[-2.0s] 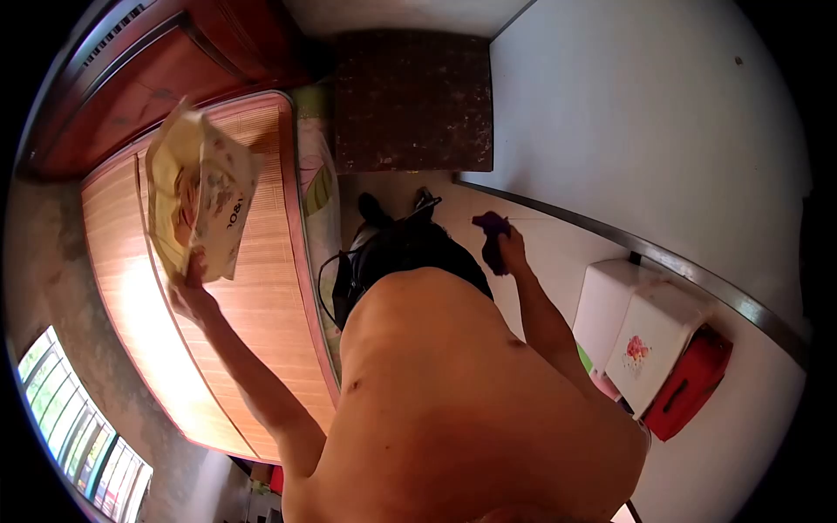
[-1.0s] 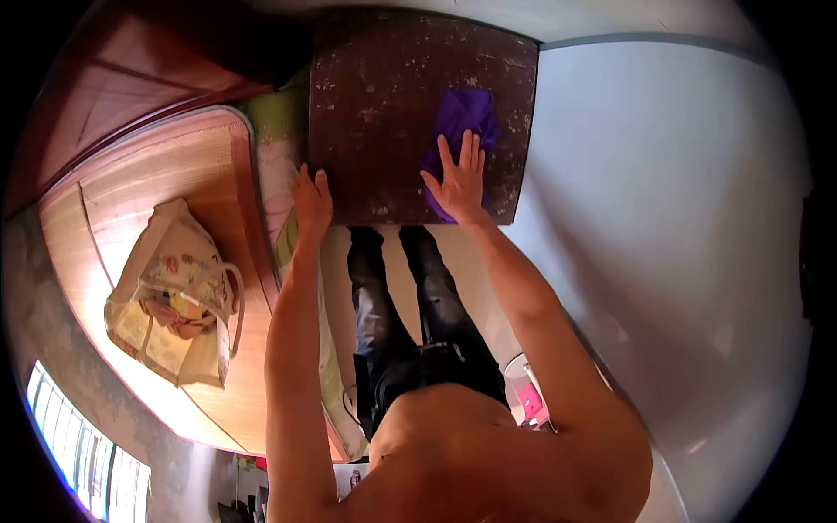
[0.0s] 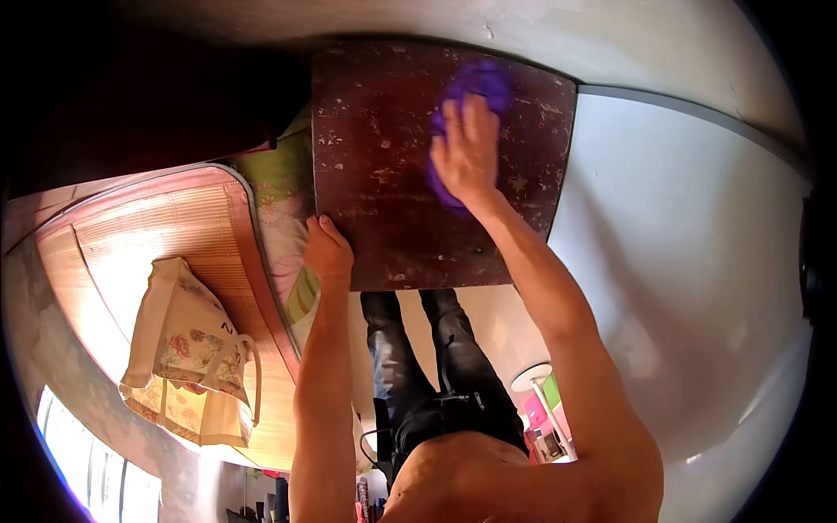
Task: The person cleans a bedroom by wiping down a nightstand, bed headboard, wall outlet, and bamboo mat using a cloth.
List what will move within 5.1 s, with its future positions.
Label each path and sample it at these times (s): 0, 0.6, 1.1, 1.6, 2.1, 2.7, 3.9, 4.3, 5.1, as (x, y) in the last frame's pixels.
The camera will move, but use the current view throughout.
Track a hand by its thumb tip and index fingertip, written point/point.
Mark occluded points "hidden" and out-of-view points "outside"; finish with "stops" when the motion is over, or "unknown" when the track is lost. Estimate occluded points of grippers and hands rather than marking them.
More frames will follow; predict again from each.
purple cloth: (469, 128) (408, 91) (542, 118) (368, 113) (385, 223) (507, 113) (537, 130) (390, 175) (516, 261)
right hand: (439, 137)/(454, 104) (405, 101)/(394, 74) (536, 121)/(544, 101) (335, 115)/(331, 81) (386, 239)/(363, 220) (500, 112)/(499, 85) (535, 117)/(546, 98) (381, 193)/(369, 166) (509, 263)/(534, 245)

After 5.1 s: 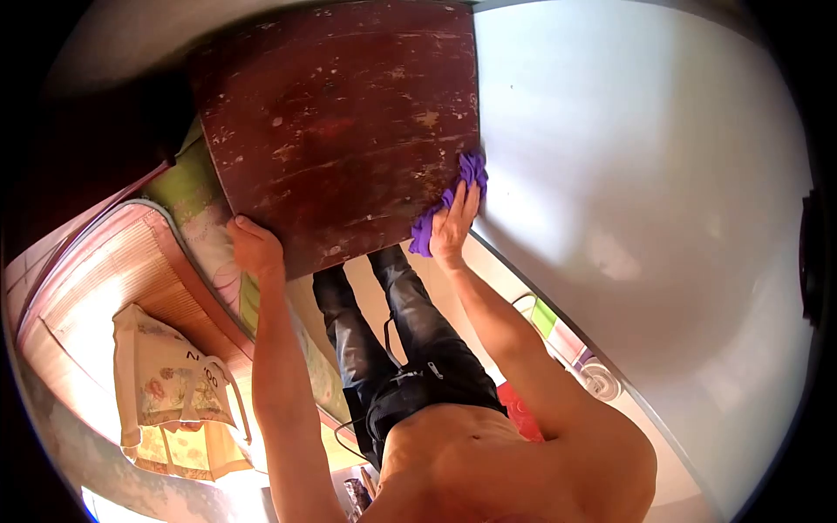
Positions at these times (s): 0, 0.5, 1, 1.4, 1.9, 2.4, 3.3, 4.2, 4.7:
purple cloth: (450, 203) (310, 95) (331, 212) (391, 155) (361, 225) (260, 237) (440, 165) (409, 78) (302, 219)
left hand: (241, 217)/(241, 218) (242, 218)/(244, 221) (230, 232)/(230, 219) (229, 227)/(231, 211) (223, 258)/(232, 233) (231, 276)/(250, 240) (253, 236)/(249, 236) (254, 239)/(249, 236) (251, 243)/(246, 235)
right hand: (443, 206)/(464, 181) (289, 98)/(286, 58) (337, 230)/(318, 206) (370, 149)/(382, 115) (366, 231)/(353, 209) (256, 265)/(241, 240) (435, 151)/(442, 128) (386, 74)/(399, 45) (317, 244)/(291, 224)

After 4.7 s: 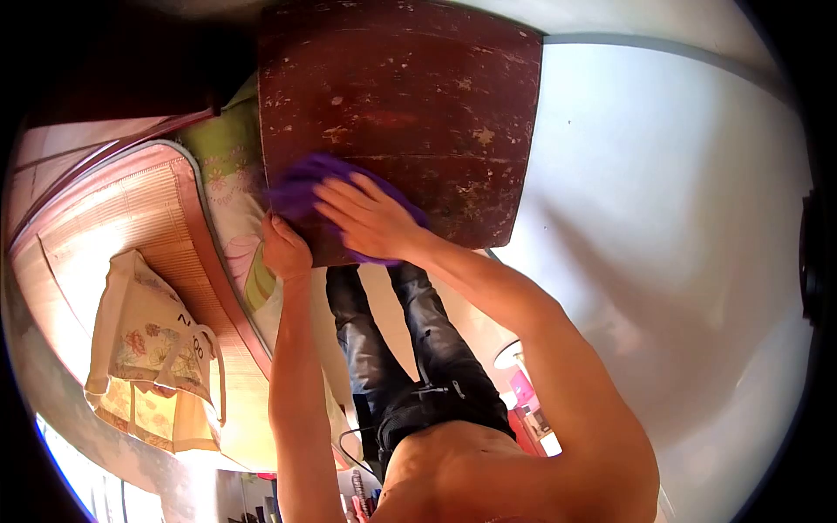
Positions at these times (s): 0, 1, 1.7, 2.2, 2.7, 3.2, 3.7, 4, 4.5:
purple cloth: (337, 203) (307, 237) (388, 182) (400, 319) (465, 299) (459, 185) (271, 247) (432, 185) (222, 194)
left hand: (275, 217)/(272, 209) (252, 244)/(256, 223) (281, 294)/(289, 284) (347, 350)/(350, 339) (265, 378)/(246, 379) (257, 348)/(237, 355) stops
right hand: (347, 233)/(324, 205) (305, 268)/(286, 243) (359, 194)/(371, 154) (404, 296)/(395, 288) (504, 285)/(482, 274) (422, 184)/(453, 156) (255, 259)/(241, 243) (427, 211)/(435, 191) (239, 213)/(228, 186)

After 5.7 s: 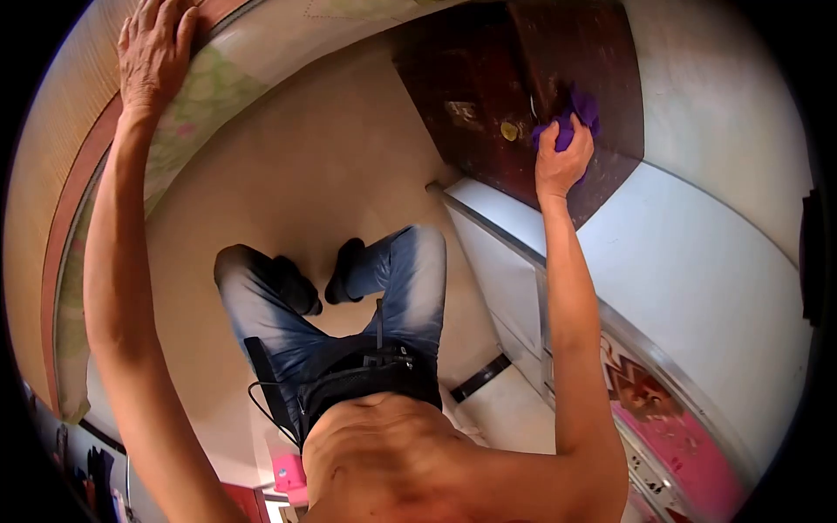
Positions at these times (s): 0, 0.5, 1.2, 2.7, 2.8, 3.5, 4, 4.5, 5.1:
purple cloth: (570, 124) (549, 135) (483, 74) (426, 76) (430, 122) (418, 161) (428, 137) (432, 146) (408, 170)
left hand: (190, 8)/outside (210, 57)/(180, 9) (227, 25)/outside (277, 8)/outside (284, 6)/outside outside outside outside outside
right hand: (552, 124)/(573, 117) (531, 138)/(552, 133) (478, 81)/(475, 58) (429, 99)/(425, 83) (439, 131)/(434, 118) (400, 172)/(404, 156) (408, 148)/(424, 134) (416, 155)/(429, 139) (406, 165)/(412, 151)

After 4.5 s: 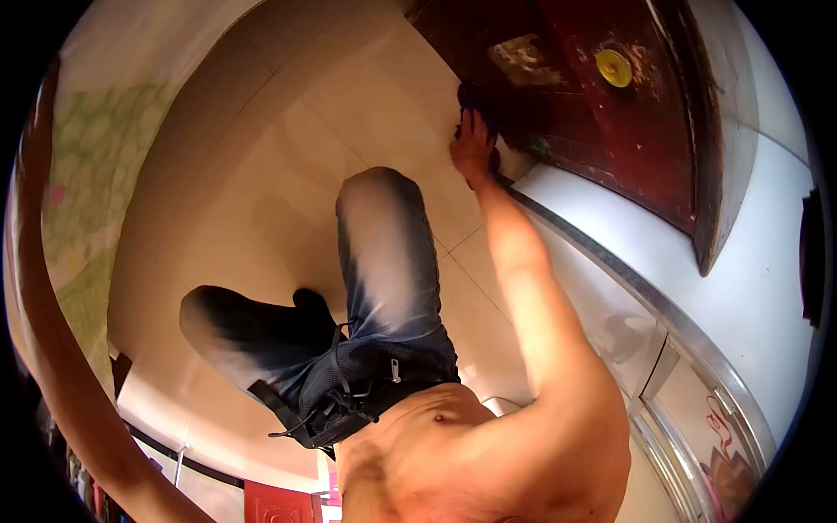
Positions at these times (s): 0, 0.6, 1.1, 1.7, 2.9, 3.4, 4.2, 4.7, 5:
purple cloth: (475, 124) (445, 170) (774, 278) hidden hidden (727, 28) (722, 176) (692, 17) outside
right hand: (456, 142)/(468, 116) (440, 162)/(444, 140) (740, 299)/(779, 310) unknown

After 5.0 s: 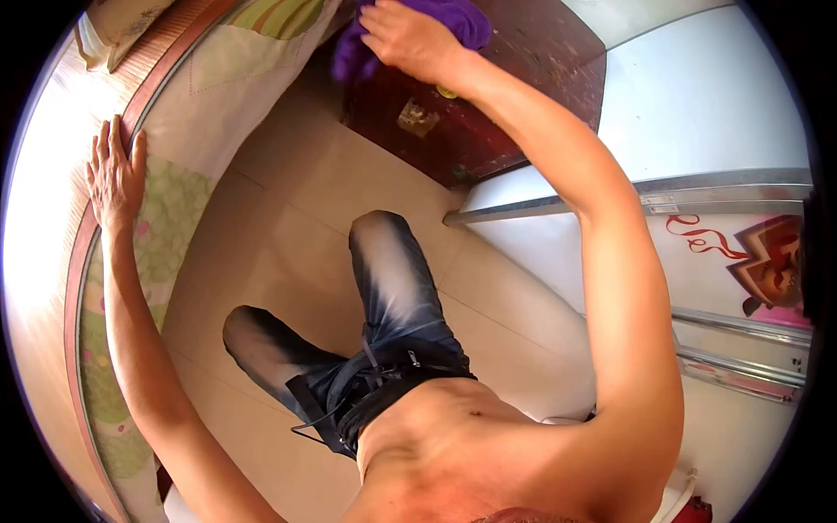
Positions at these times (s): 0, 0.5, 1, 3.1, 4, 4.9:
purple cloth: (408, 29) (485, 125) (381, 53) (387, 121) (400, 94) (452, 130)
left hand: (138, 137)/(112, 116) (138, 138)/(110, 117) (142, 145)/(122, 119) (204, 79)/(181, 67) (142, 134)/(115, 123) (140, 134)/(113, 114)
right hand: (389, 44)/(377, 32) (482, 136)/(474, 114) (348, 54)/(333, 32) (408, 131)/(402, 127) (414, 89)/(408, 78) (481, 116)/(475, 102)

